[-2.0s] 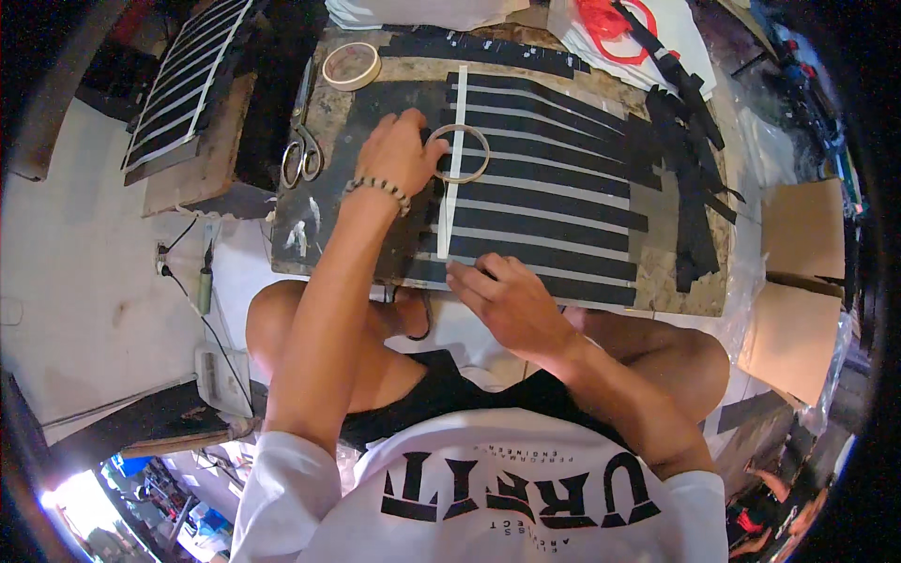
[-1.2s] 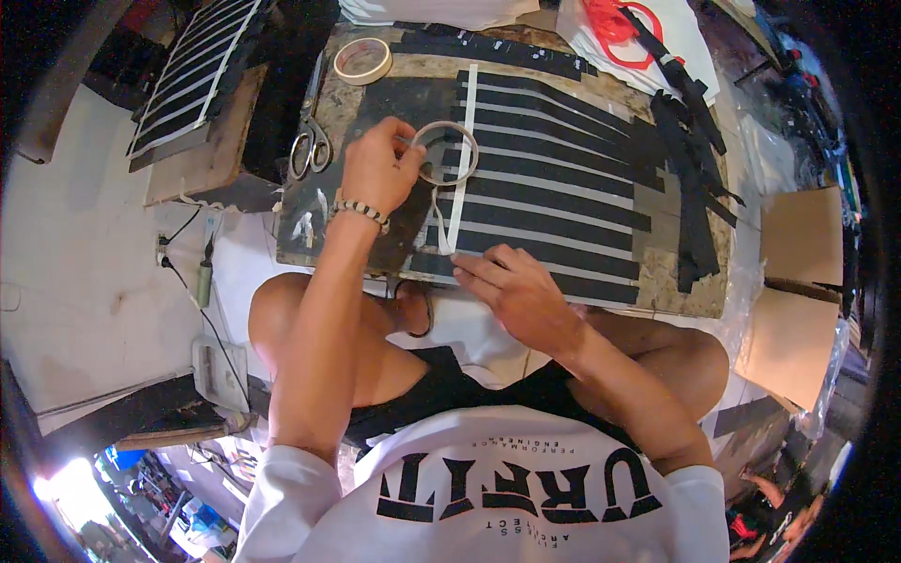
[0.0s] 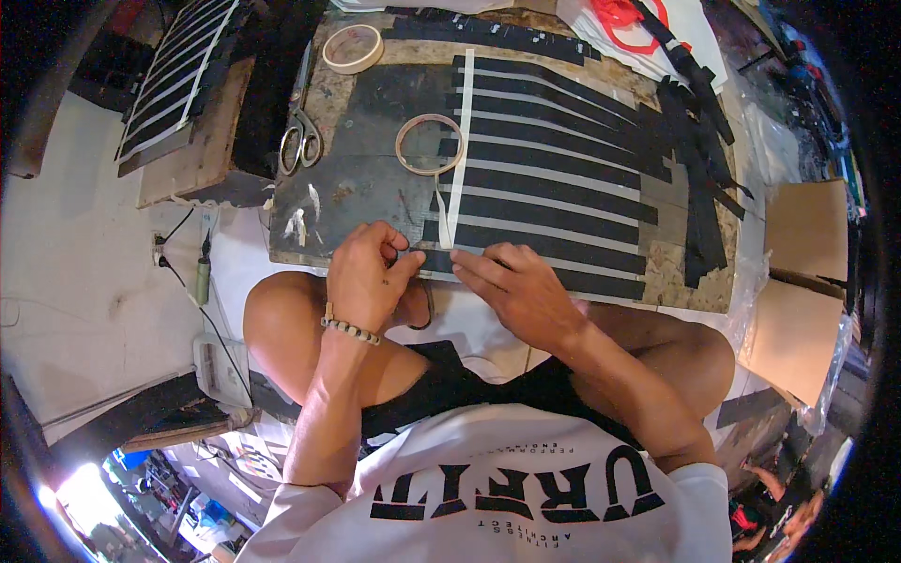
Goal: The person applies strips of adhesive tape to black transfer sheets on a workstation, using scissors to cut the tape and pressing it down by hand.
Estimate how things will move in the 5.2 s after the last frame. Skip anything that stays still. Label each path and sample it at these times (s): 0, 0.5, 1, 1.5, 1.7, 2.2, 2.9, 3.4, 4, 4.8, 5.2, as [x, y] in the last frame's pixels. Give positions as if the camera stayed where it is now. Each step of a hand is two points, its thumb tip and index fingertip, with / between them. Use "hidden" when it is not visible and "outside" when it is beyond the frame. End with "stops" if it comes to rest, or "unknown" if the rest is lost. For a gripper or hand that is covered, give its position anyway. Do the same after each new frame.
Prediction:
thin roll of white tape: [429, 145] [429, 145] [429, 145] [438, 178] [431, 216] [411, 302] [410, 335] [429, 335] [430, 338] [469, 338] [455, 337]
left hand: [415, 257]/[395, 247] [415, 258]/[396, 249] [411, 159]/[390, 150] [397, 177]/[387, 154] [394, 216]/[382, 195] [392, 311]/[375, 288] [417, 360]/[399, 353] [434, 361]/[421, 358] [442, 369]/[425, 361] [316, 159]/[309, 154] [320, 152]/[300, 134]
right hand: [487, 296]/[463, 270] [487, 297]/[462, 269] [487, 293]/[466, 269] [489, 291]/[469, 268] [484, 290]/[466, 271] [487, 294]/[466, 274] [496, 296]/[450, 269] [482, 261]/[458, 240] [452, 261]/[461, 225] [469, 304]/[473, 304] [448, 320]/[450, 292]

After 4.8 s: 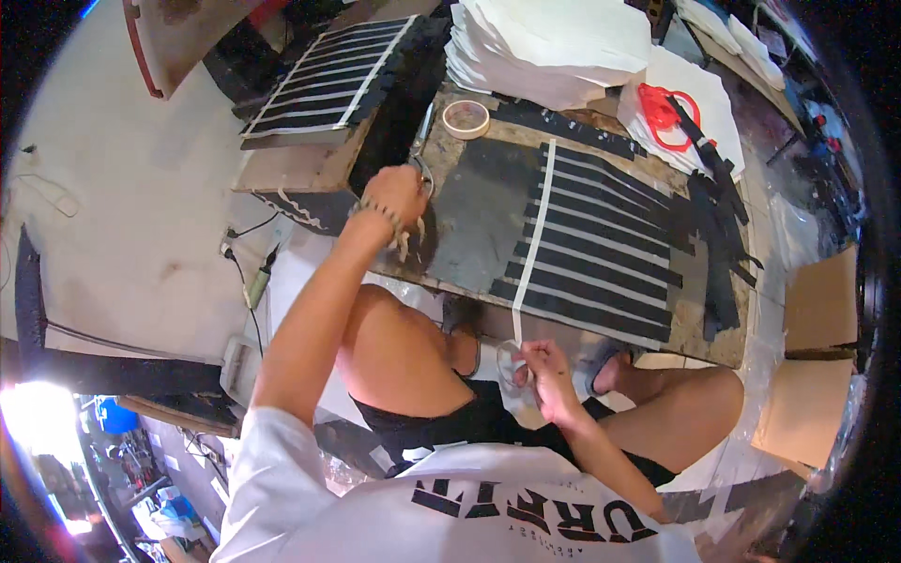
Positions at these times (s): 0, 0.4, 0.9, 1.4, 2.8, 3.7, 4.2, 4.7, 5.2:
thin roll of white tape: [518, 377] [508, 372] [496, 364] [492, 363] [511, 398] [689, 249] [702, 232] [715, 283] [716, 280]
large metal scissors: [421, 152] [424, 157] [418, 169] [418, 281] [452, 289] [457, 157] [475, 159] stops
left hand: [427, 197]/[420, 192] [425, 195]/[410, 176] [410, 204]/[402, 173] [366, 295]/[399, 281] [396, 306]/[431, 283] [424, 191]/[424, 179] [469, 211]/[468, 187] [479, 246]/[478, 231] [550, 170]/[546, 143]
right hand: [525, 344]/[527, 348] [507, 354]/[508, 336] [495, 352]/[489, 333] [492, 356]/[493, 329] [513, 414]/[506, 385] [690, 264]/[693, 229] [705, 259]/[706, 249] [723, 302]/[720, 286] [637, 276]/[633, 264]

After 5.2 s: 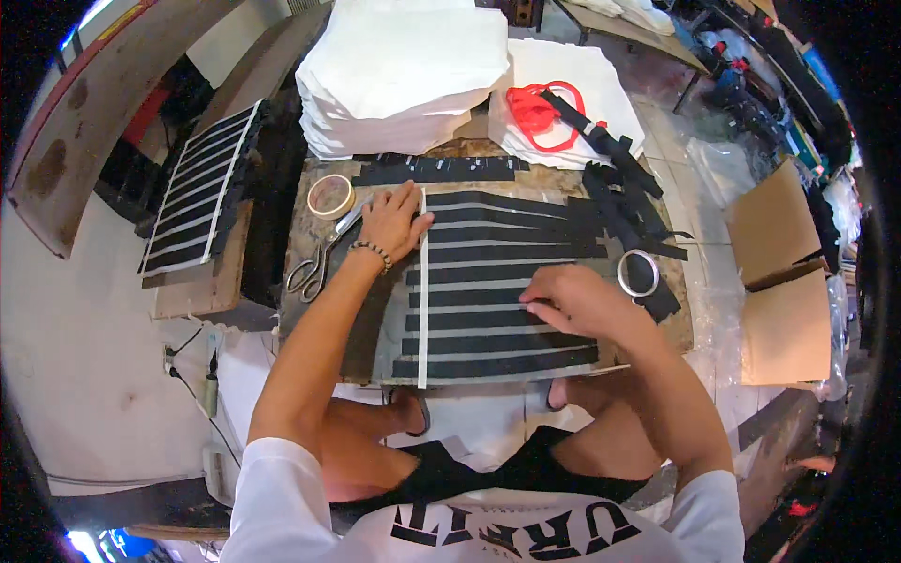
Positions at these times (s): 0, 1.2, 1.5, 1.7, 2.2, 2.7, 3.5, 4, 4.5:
transfer sheet with black strips: [503, 279] [503, 279] [503, 279] [503, 279] [491, 282] [491, 283] [496, 279] [488, 302] [493, 300]
left hand: [423, 221]/[413, 193] [435, 406]/[418, 356] [412, 397]/[413, 374] [413, 396]/[418, 381] [411, 384]/[409, 370] [411, 385]/[412, 372] [411, 197]/[390, 189] [380, 241]/[378, 225] [391, 228]/[389, 227]
right hand: [535, 311]/[529, 299] [473, 371]/[473, 357] [455, 397]/[444, 374] [454, 392]/[446, 371] [453, 390]/[451, 378] [449, 381]/[444, 371] [465, 370]/[463, 355] [464, 418]/[459, 407] [474, 423]/[462, 413]

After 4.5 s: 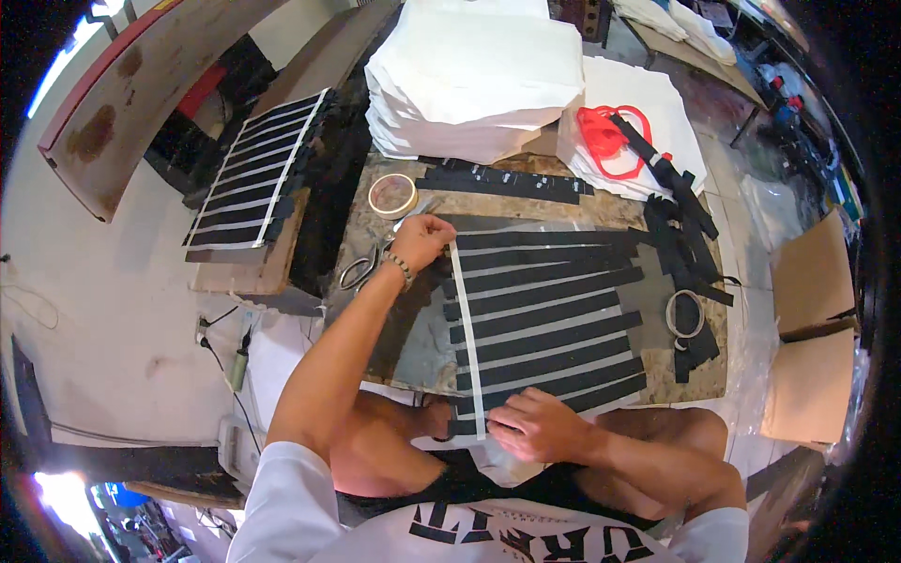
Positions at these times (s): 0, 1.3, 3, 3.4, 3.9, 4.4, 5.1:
transfer sheet with black strips: [543, 320] [547, 344] [505, 306] [515, 313] [530, 325] [531, 321] [527, 304]
left hand: [452, 233]/[450, 231] [441, 313]/[444, 295] [492, 459]/[514, 434] [482, 442]/[497, 415] [562, 426]/[567, 412] [568, 359]/[566, 339] [546, 310]/[543, 292]
right hand: [506, 440]/[497, 428] [578, 454]/[583, 436] [581, 329]/[587, 275] [601, 318]/[608, 296] [599, 408]/[611, 389] [603, 400]/[616, 370] [609, 393]/[623, 368]

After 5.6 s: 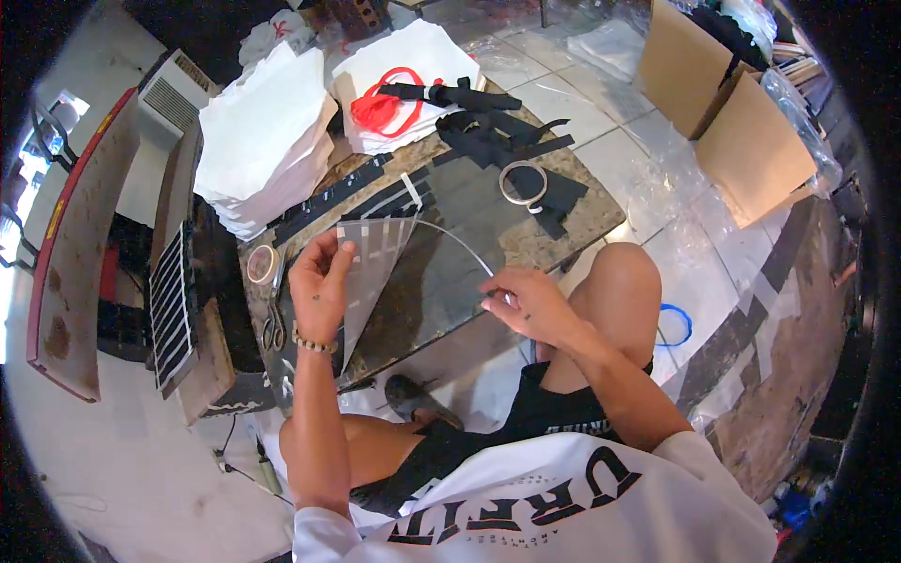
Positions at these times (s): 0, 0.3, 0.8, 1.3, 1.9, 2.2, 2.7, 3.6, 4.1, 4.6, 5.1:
transfer sheet with black strips: [363, 267] [352, 260] [334, 253] [331, 253] [383, 264] [375, 276] [372, 278] [379, 279] stops
left hand: [348, 244]/[344, 233] [316, 222]/[314, 212] [285, 212]/[282, 201] [298, 215]/[290, 201] [434, 295]/[412, 262] [481, 319]/[459, 280] [439, 313]/[435, 299] [419, 320]/[410, 306] [431, 324]/[422, 311] [408, 320]/[398, 308] [457, 337]/[451, 318]
right hand: [487, 306]/[485, 290] [486, 319]/[486, 306] [483, 324]/[482, 310] [483, 308]/[482, 289] [455, 246]/[457, 230] [450, 253]/[458, 230] [437, 212]/[442, 211] [444, 196]/[448, 177] [450, 196]/[452, 185] [451, 212]/[446, 195] [441, 200]/[441, 187]

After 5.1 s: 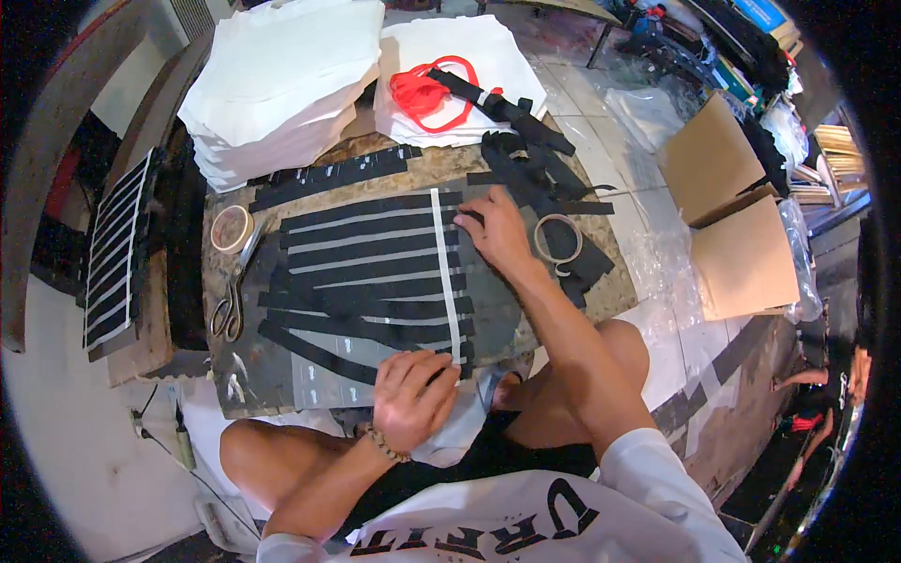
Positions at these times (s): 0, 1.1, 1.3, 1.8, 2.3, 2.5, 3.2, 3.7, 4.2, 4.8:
thin roll of white tape: [558, 239] [558, 239] [558, 239] [558, 239] [558, 239] [558, 239] [558, 239] [555, 238] [542, 259] [467, 385]
left hand: [452, 387]/[455, 369] [459, 397]/[466, 380] [460, 397]/[466, 380] [463, 399]/[468, 382] [474, 405]/[469, 395] [472, 404]/[467, 397] [476, 413]/[475, 407] [477, 421]/[479, 413] [505, 427]/[501, 410] [483, 413]/[473, 394]
right hand: [460, 222]/[464, 207] [463, 203]/[447, 186] [460, 203]/[445, 189] [460, 200]/[445, 186] [462, 197]/[449, 182] [459, 199]/[449, 182] [546, 167]/[544, 160] [571, 264]/[563, 253] [555, 286]/[551, 265] [493, 380]/[497, 363]

